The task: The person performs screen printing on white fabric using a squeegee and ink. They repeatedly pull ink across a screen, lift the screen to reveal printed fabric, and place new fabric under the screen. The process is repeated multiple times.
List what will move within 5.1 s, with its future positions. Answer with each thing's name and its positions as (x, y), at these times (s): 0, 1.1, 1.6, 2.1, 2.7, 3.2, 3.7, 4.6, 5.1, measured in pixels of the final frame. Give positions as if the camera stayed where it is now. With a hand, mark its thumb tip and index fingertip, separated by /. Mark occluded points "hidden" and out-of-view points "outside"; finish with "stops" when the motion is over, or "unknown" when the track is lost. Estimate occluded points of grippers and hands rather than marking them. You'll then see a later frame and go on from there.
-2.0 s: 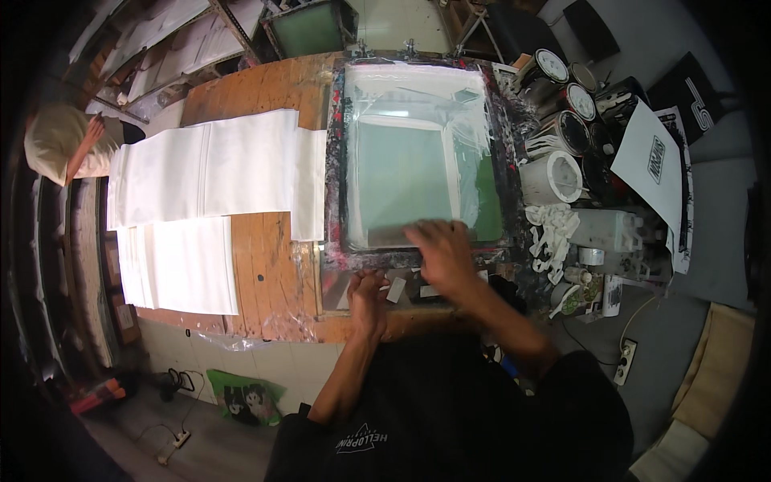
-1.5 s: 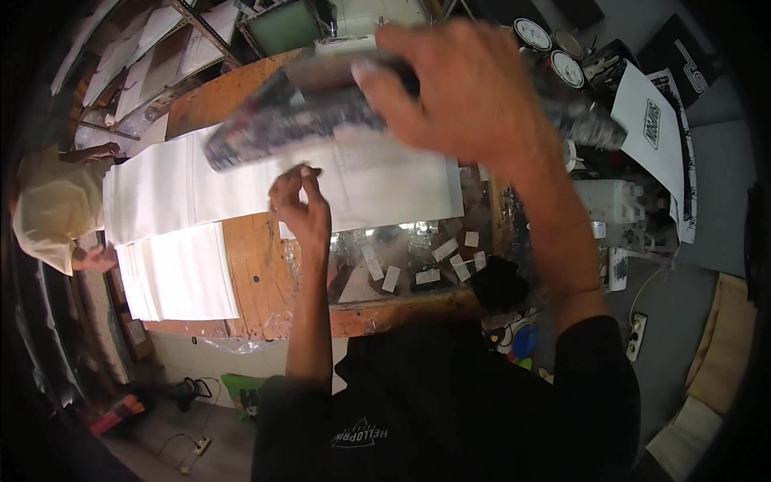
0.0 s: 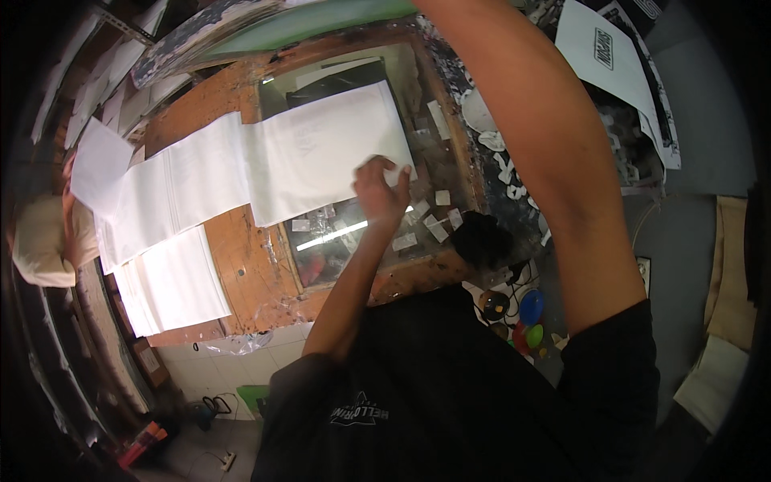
wooden squeegee: hidden hidden hidden (262, 31) (349, 85) (366, 197) (343, 132) (306, 89) (332, 135)
green mesh printing screen frame: (295, 24) hidden (313, 8) (296, 51) (358, 122) (358, 122) (358, 122) (328, 80) outside
white fabric sheet: (328, 153) (334, 156) (332, 154) (322, 158) (263, 174) (263, 174) (263, 174) (335, 177) (332, 149)
left hand: (408, 171)/(394, 164) (393, 185)/(383, 165) (399, 181)/(386, 161) (383, 182)/(354, 159) (348, 233)/(354, 230) (349, 232)/(354, 226) (354, 238)/(352, 235) (314, 172)/(310, 166) (292, 154)/(292, 154)

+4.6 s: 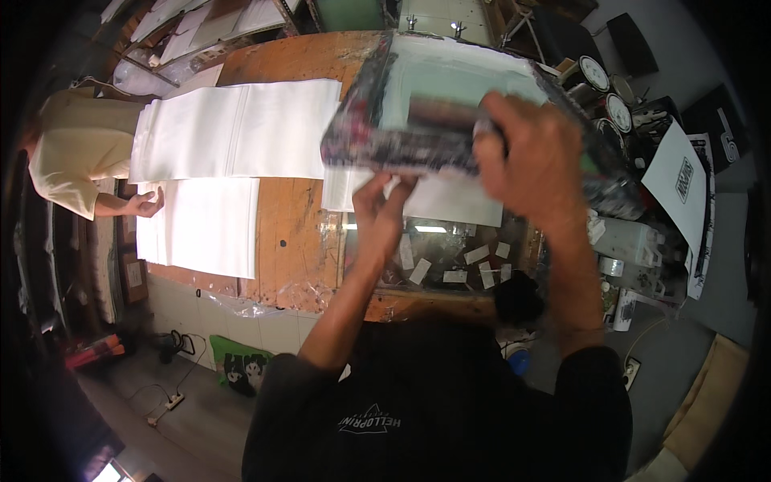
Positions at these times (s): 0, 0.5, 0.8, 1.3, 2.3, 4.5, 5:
wooden squeegee: (464, 117) (455, 166) (451, 188) (445, 216) (442, 123) hidden hidden
green mesh printing screen frame: (464, 106) (504, 33) (496, 30) (464, 148) (453, 144) hidden hidden
white fabric sheet: (422, 195) (421, 163) (247, 148) (204, 172) (204, 172) hidden hidden
left hand: (411, 186)/(409, 177) (382, 151)/(382, 151) (192, 142)/(180, 132) (413, 246)/(418, 235) (407, 255)/(399, 252) (334, 211)/(326, 199) (374, 197)/(357, 167)
right hand: (490, 129)/(497, 121) outside outside (444, 225)/(435, 207) (446, 136)/(432, 123) unknown

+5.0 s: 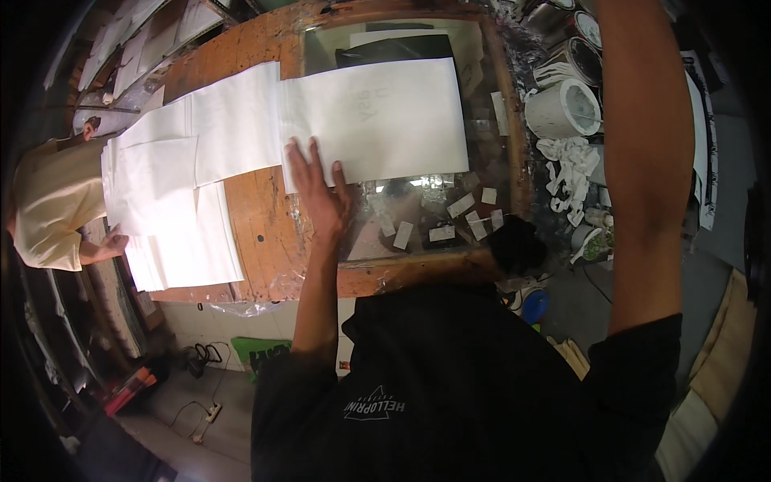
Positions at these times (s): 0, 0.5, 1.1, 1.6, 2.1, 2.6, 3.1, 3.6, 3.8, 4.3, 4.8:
wooden squeegee: hidden hidden hidden hidden hidden hidden (423, 139) (393, 83) (408, 167) (409, 175) (394, 79)
green mesh printing screen frame: hidden outside outside outside outside outside (420, 82) (413, 91) stops
white fabric sheet: (373, 123) (383, 123) (376, 120) (376, 119) (382, 124) (380, 122) (297, 134) stops
left hand: (339, 167)/(314, 142) (480, 218)/(481, 197) (468, 163)/(456, 159) (436, 156)/(424, 137) (441, 170)/(433, 147) (444, 168)/(432, 144) (376, 218)/(380, 193) (382, 218)/(388, 213) (384, 216)/(388, 209) (385, 214)/(387, 208) (382, 218)/(382, 214)

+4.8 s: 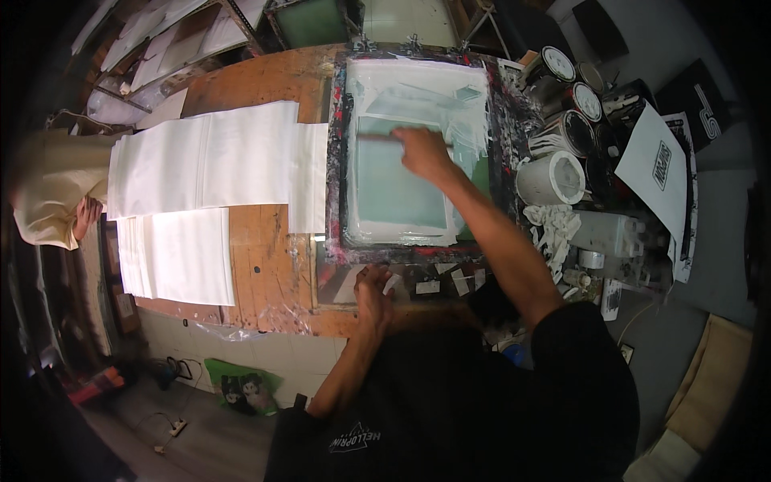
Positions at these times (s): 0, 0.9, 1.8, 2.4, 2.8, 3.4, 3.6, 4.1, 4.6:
wooden squeegee: (402, 137) hidden hidden hidden hidden hidden hidden (413, 209) (406, 244)
green mesh printing screen frame: (416, 151) (385, 27) (409, 45) (400, 36) (400, 29) (400, 22) (420, 25) (434, 150) (418, 156)
white fabric sheet: (308, 178) (380, 176) (206, 231) (206, 231) hidden hidden hidden hidden hidden
white fabric sheet: hidden hidden (416, 208) (395, 185) (401, 170) (398, 177) (395, 178) (308, 186) (308, 186)
left hand: (374, 267)/(374, 263) (333, 187)/(330, 183) (482, 313)/(484, 296) (438, 207)/(431, 203) (420, 218)/(410, 192) (433, 228)/(420, 200) (435, 227)/(418, 198) (381, 265)/(365, 230) (370, 257)/(376, 251)
right hand: (410, 153)/(394, 136) outside/(445, 12) outside outside unknown

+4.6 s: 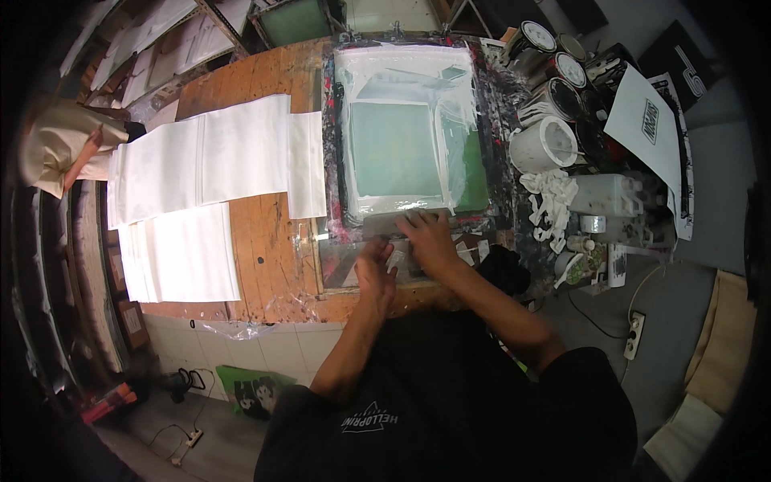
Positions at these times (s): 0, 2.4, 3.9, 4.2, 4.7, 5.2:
wooden squeegee: (406, 222) hidden hidden hidden (404, 125) (388, 68)
green mesh printing screen frame: (410, 135) (387, 25) (389, 1) (426, 6) (411, 133) (407, 138)
white fabric sheet: hidden (408, 171) (382, 158) (386, 154) (304, 170) (304, 170)
left hand: (371, 239)/(377, 234) (485, 281)/(491, 266) (430, 210)/(414, 183) (435, 205)/(416, 176) (376, 243)/(383, 241) (386, 255)/(388, 252)
right hand: (419, 236)/(400, 217) outside outside outside (419, 136)/(400, 119) (391, 72)/(378, 61)

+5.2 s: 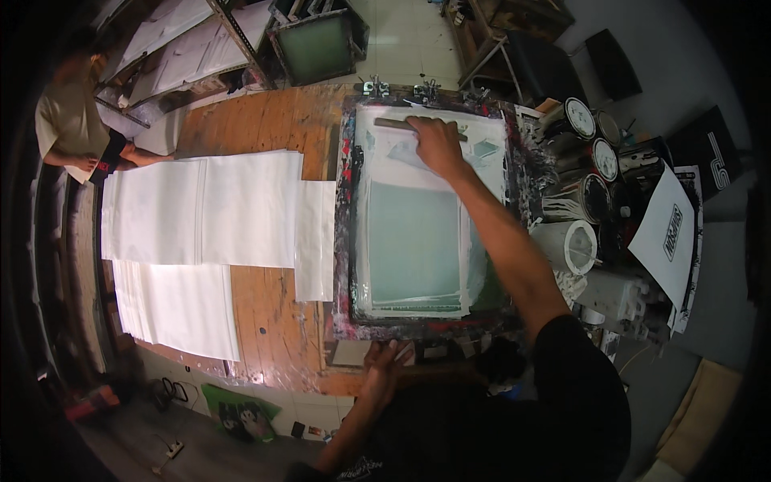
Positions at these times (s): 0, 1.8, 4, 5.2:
wooden squeegee: (418, 129) (411, 266) hidden hidden
green mesh printing screen frame: (428, 211) (428, 211) (455, 176) hidden
white fabric sheet: hidden hidden (434, 315) (440, 275)
left hand: (392, 340)/(393, 334) (387, 330)/(387, 321) (481, 367)/(485, 354) (440, 242)/(431, 241)
right hand: (421, 135)/(409, 120) (414, 278)/(395, 257) (476, 12)/(504, 37) unknown

